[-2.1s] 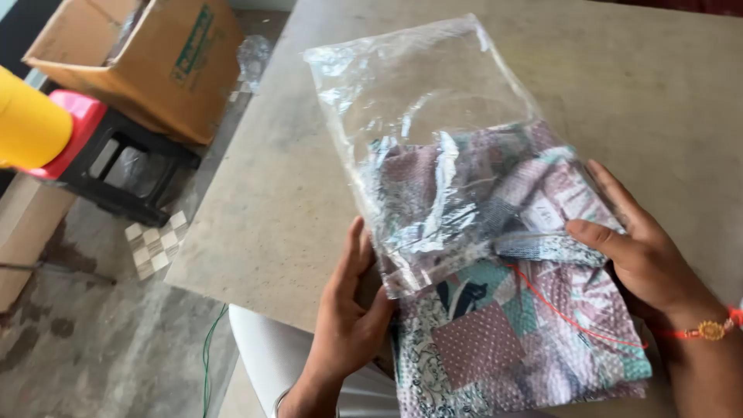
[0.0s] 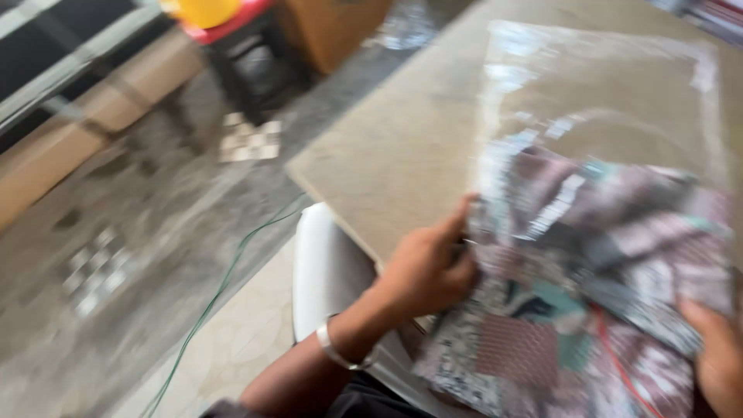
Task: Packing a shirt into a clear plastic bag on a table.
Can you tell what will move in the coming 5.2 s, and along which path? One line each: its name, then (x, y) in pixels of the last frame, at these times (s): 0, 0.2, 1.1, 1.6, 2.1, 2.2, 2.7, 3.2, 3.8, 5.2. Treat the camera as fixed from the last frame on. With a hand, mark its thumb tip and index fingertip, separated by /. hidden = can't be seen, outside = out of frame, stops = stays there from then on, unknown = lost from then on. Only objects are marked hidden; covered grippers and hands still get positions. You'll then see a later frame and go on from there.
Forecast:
folded patchwork shirt: (586, 296) (576, 292) (586, 285) (585, 290) (596, 291) (599, 294) (610, 325) (590, 330) (595, 328) (578, 321)
clear plastic bag: (598, 157) (608, 161) (622, 155) (616, 160) (616, 155) (614, 150) (553, 170) (549, 177) (528, 177) (518, 179)
left hand: (469, 252)/(472, 186) (469, 241)/(467, 172) (470, 231)/(476, 171) (479, 249)/(500, 188) (469, 244)/(491, 192) (473, 251)/(491, 198) (625, 348)/(675, 257) (695, 314)/(685, 253) (742, 260)/(722, 256) (711, 215)/(681, 207)
right hand: (712, 289)/(713, 245) (692, 298)/(700, 256) (715, 292)/(704, 251) (711, 281)/(709, 239) (723, 279)/(701, 249) (722, 278)/(696, 256) (719, 280)/(710, 249) (678, 355)/(699, 336) (719, 354)/(714, 304) (722, 341)/(696, 308)

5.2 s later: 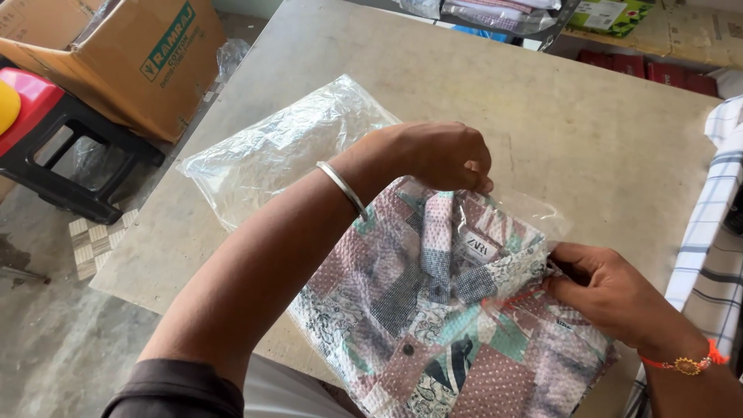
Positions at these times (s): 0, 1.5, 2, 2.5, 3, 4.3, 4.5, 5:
folded patchwork shirt: (447, 311) (473, 318) (472, 306) (474, 293) (476, 299) (467, 287) (461, 289) (453, 280)
clear plastic bag: (348, 209) (376, 198) (366, 209) (352, 200) (351, 197) (348, 194) (347, 201) (344, 204)
left hand: (488, 189)/(473, 187) (512, 200)/(485, 189) (486, 294)/(500, 216) (468, 303)/(473, 225) (470, 300)/(473, 222) (457, 270)/(464, 201) (448, 280)/(469, 215) (387, 381)/(413, 310)
right hand: (543, 282)/(522, 261) (546, 251)/(566, 232) (552, 239)/(584, 196) (468, 287)/(479, 225) (478, 284)/(489, 223) (514, 266)/(555, 220) stops

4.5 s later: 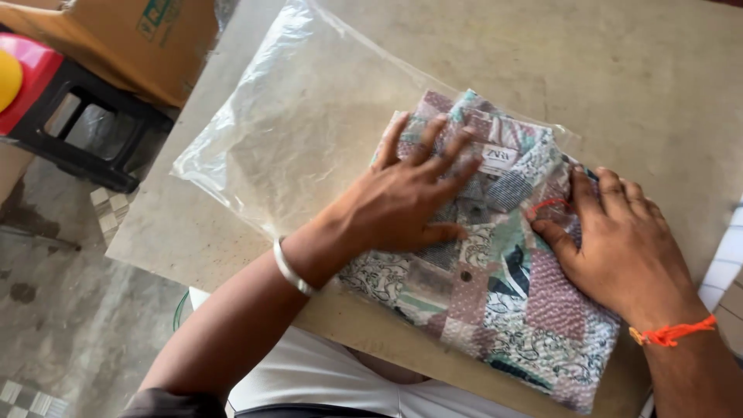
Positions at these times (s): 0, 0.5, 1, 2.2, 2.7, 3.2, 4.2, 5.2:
folded patchwork shirt: (482, 250) (474, 241) (475, 242) (489, 247) (493, 234) (502, 238) (485, 218) (472, 279)
clear plastic bag: (354, 163) (351, 166) (352, 167) (356, 184) (356, 163) (362, 165) (358, 165) (413, 155)
left hand: (468, 241)/(489, 169) (408, 347)/(432, 274) (412, 336)/(432, 277) (418, 332)/(436, 272) (424, 329)/(441, 273) (426, 332)/(442, 277) (429, 309)/(453, 272) (474, 200)/(459, 209)

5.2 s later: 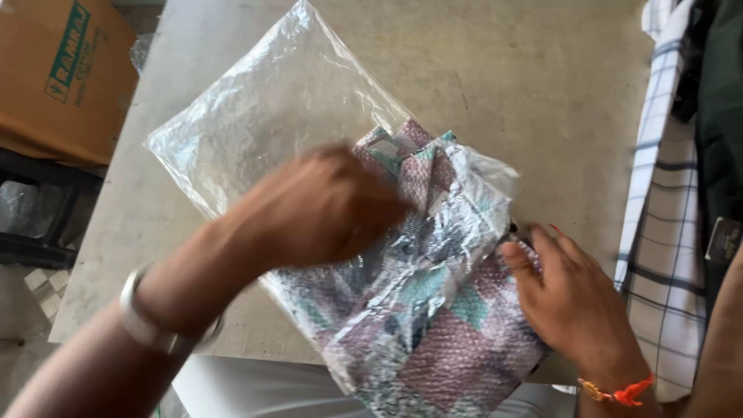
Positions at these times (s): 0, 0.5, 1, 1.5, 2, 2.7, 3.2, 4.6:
folded patchwork shirt: (418, 279) (397, 280) (390, 285) (396, 288) (399, 293) (421, 278) (432, 264) (446, 250)
clear plastic bag: (331, 174) (322, 165) (335, 169) (355, 166) (363, 168) (391, 157) (383, 175) (355, 186)
left hand: (395, 205)/(386, 216) (424, 137)/(426, 139) (441, 140)/(447, 144) (464, 149)/(468, 153) (460, 152)/(469, 164) (393, 240)/(401, 176) (354, 373)/(337, 287) (370, 353)/(397, 323)
right hand: (501, 244)/(530, 225) (465, 235)/(483, 205) (469, 249)/(464, 229) (474, 249)/(456, 213) (451, 262)/(456, 201) (489, 228)/(509, 189) (457, 383)/(457, 363) (464, 396)/(459, 365)

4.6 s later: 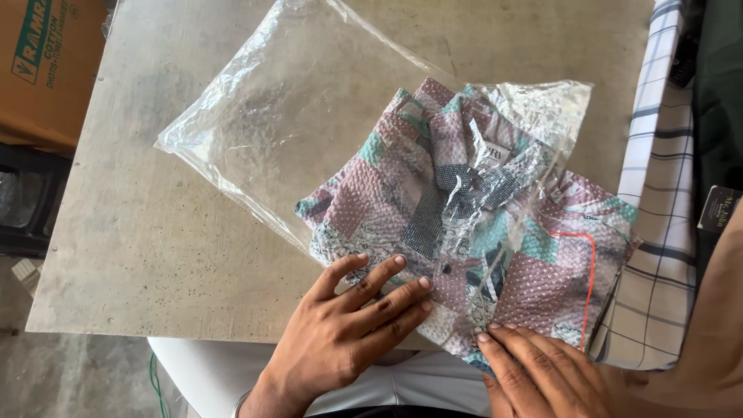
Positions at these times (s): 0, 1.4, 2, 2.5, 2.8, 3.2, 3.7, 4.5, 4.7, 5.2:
folded patchwork shirt: (470, 226) (513, 222) (509, 236) (495, 237) (493, 244) (494, 230) (585, 192) (425, 272) (446, 280) (442, 276)
clear plastic bag: (371, 163) (363, 222) (341, 273) (359, 292) (357, 292) (363, 292) (411, 257) (243, 295) (278, 256) (293, 236)
left hand: (403, 334)/(429, 302) (505, 317)/(530, 301) (393, 166)/(383, 159) (406, 172)/(405, 140) (401, 169)/(399, 156) (431, 157)/(401, 132) (423, 141)/(432, 83) (368, 185)/(390, 166) (418, 189)/(445, 174) (382, 148)/(394, 146)
right hand: (490, 373)/(485, 342) (543, 375)/(527, 361) (556, 331)/(543, 351) (574, 306)/(562, 322) (579, 304)/(563, 324) (573, 299)/(568, 295) (644, 289)/(682, 255) (570, 410)/(554, 363) (556, 272)/(555, 234) (498, 183)/(471, 150)

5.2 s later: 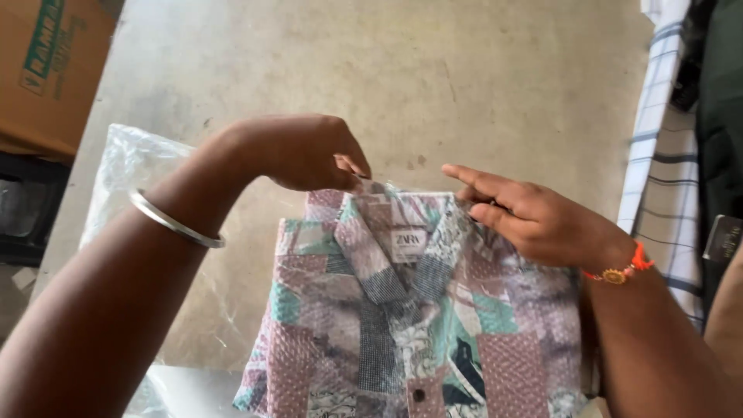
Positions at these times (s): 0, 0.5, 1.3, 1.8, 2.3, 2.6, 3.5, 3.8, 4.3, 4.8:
folded patchwork shirt: (418, 313) (404, 309) (398, 315) (397, 310) (393, 312) (390, 322) (415, 290) (410, 280) (409, 274) (413, 271)
clear plastic bag: (261, 279) (278, 255) (263, 242) (274, 223) (280, 216) (286, 224) (315, 197) (311, 193) (313, 196) (319, 192)
left hand: (351, 180)/(367, 174) (371, 172)/(381, 174) (395, 165)/(399, 166) (408, 162)/(417, 164) (431, 176)/(429, 176) (434, 174)/(434, 181) (327, 330)/(305, 249) (320, 387)/(337, 340) (329, 380)/(345, 347) (312, 376)/(316, 368)
right hand: (474, 213)/(446, 177) (474, 238)/(433, 194) (472, 270)/(445, 209) (481, 265)/(454, 193) (473, 272)/(449, 184) (469, 275)/(438, 187) (512, 288)/(528, 248) outside/(392, 386) (404, 396)/(399, 366) (385, 392)/(388, 360)

